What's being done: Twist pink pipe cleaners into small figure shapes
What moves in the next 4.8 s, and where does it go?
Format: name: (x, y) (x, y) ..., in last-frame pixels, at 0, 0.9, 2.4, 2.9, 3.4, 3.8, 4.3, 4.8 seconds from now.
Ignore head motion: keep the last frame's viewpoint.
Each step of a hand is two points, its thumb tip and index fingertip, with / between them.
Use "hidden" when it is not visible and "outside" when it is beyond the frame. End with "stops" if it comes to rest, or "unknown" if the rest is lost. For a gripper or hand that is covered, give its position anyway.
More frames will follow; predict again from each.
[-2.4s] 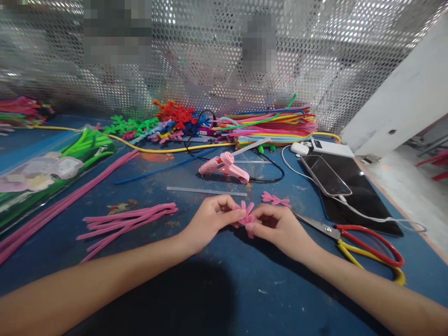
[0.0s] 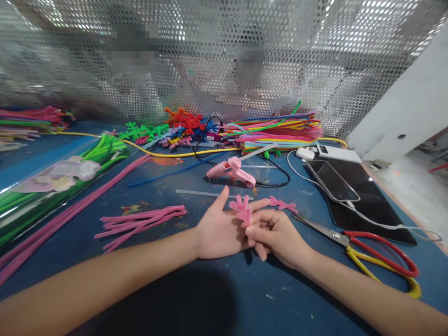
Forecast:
pink branched pipe cleaner figure: (243, 212) (244, 218) hidden hidden (277, 251) hidden hidden hidden
pink pipe cleaner: (143, 221) (143, 221) (143, 221) (163, 223) (171, 228) (255, 232) (255, 235) (268, 228)
right hand: (244, 230)/(243, 233) (270, 202)/(239, 222) unknown

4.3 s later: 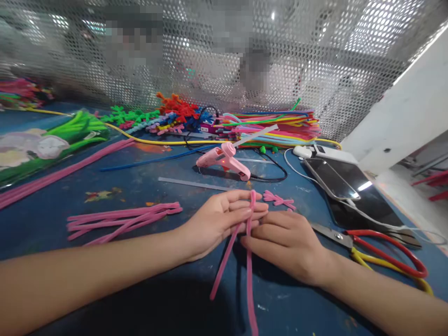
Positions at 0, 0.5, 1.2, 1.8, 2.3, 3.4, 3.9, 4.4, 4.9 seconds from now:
pink pipe cleaner: (247, 229) (262, 221) (259, 208) (259, 213) (257, 215) (260, 212) (252, 201) (255, 207) (254, 217)
left hand: (259, 211)/(260, 198) (266, 228)/(275, 222) (256, 206)/(262, 205) (262, 229)/(267, 224) (262, 232)/(254, 213) (272, 227)/(258, 225) (262, 210)/(256, 211) (264, 214)/(255, 216) (262, 230)/(250, 220)
right hand: (254, 243)/(243, 245) (271, 194)/(271, 199) (265, 206)/(261, 206) (262, 210)/(261, 216) (261, 221)/(261, 227) (271, 213)/(267, 215) (267, 206)/(264, 203) (264, 210)/(257, 215) (256, 228)/(249, 233)

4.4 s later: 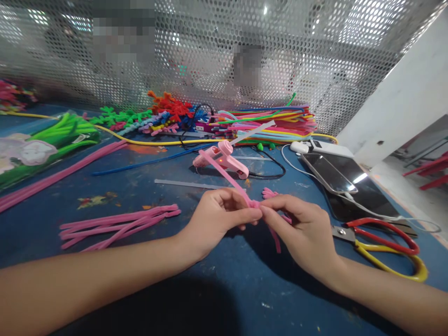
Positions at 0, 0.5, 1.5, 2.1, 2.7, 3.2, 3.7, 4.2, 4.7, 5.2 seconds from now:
pink pipe cleaner: (254, 205) (254, 216) (259, 219) (260, 218) (257, 221) (258, 217) (259, 219) (258, 214) (259, 209) (256, 209)
left hand: (264, 213)/(255, 215) (263, 229)/(250, 220) (255, 208)/(252, 217) (254, 223)/(248, 208) (260, 219)/(245, 208) (259, 217)/(256, 212) (265, 220)/(268, 215) (259, 206)/(264, 205) (258, 211)/(258, 213) (253, 211)/(257, 212)
right hand: (264, 208)/(257, 214) (256, 227)/(250, 232) (259, 228)/(266, 234) (260, 222)/(267, 228) (254, 226)/(263, 234) (258, 222)/(258, 229) (258, 226)/(259, 233) (257, 215)/(248, 222) (257, 217)/(265, 241) (256, 215)/(263, 238)

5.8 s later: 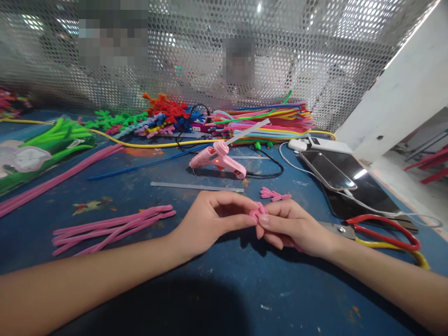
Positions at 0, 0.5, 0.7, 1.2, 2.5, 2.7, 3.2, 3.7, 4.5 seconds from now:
pink pipe cleaner: (259, 215) (259, 219) (258, 220) (258, 224) (251, 214) (252, 217) (255, 225) (246, 213) (257, 222)
left hand: (259, 220)/(262, 214) (259, 229)/(260, 223) (259, 231)/(263, 224) (258, 237)/(259, 230) (251, 200)/(256, 210) (253, 205)/(258, 210) (259, 217)/(253, 226) (249, 201)/(248, 208) (258, 213)/(261, 217)
right hand: (258, 217)/(259, 240) (259, 224)/(261, 246) (259, 227)/(262, 249) (258, 232)/(263, 255) (253, 218)/(251, 240) (254, 220)/(257, 242) (255, 231)/(260, 244) (251, 230)/(255, 231) (261, 230)/(250, 242)

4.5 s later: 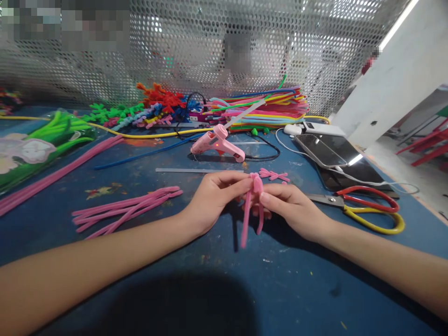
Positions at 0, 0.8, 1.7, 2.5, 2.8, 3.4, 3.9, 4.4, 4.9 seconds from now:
pink pipe cleaner: (255, 191) (261, 202) (255, 206) (257, 205) (251, 193) (243, 195) (246, 191) (246, 212) (254, 188)
left hand: (256, 183)/(258, 187) (254, 212)/(255, 186) (254, 210)/(245, 207) (262, 194)/(245, 215) (265, 203)/(253, 199) (252, 202)/(237, 223) (256, 198)/(236, 217) (250, 197)/(240, 235) (255, 190)/(256, 179)
right hand: (258, 197)/(249, 209) (260, 202)/(272, 215) (256, 203)/(269, 215) (265, 213)/(272, 226) (266, 199)/(273, 213) (256, 211)/(259, 223) (262, 217)/(254, 212) (259, 221)/(255, 222) (258, 198)/(255, 215)

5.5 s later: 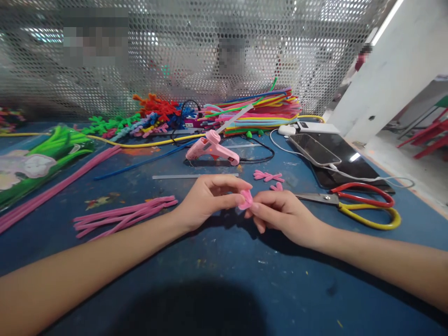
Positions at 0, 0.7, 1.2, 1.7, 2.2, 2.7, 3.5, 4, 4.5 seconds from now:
pink pipe cleaner: (246, 200) (249, 195) (276, 190) (276, 190) (261, 198) (271, 196) (243, 172) stops
left hand: (248, 199)/(251, 189) (252, 201)/(251, 199) (242, 180)/(239, 185) (247, 185)/(242, 190) (249, 186)/(247, 185) (250, 184)/(250, 186) (246, 173)/(248, 172) (241, 170)/(241, 169) (243, 172)/(245, 167)

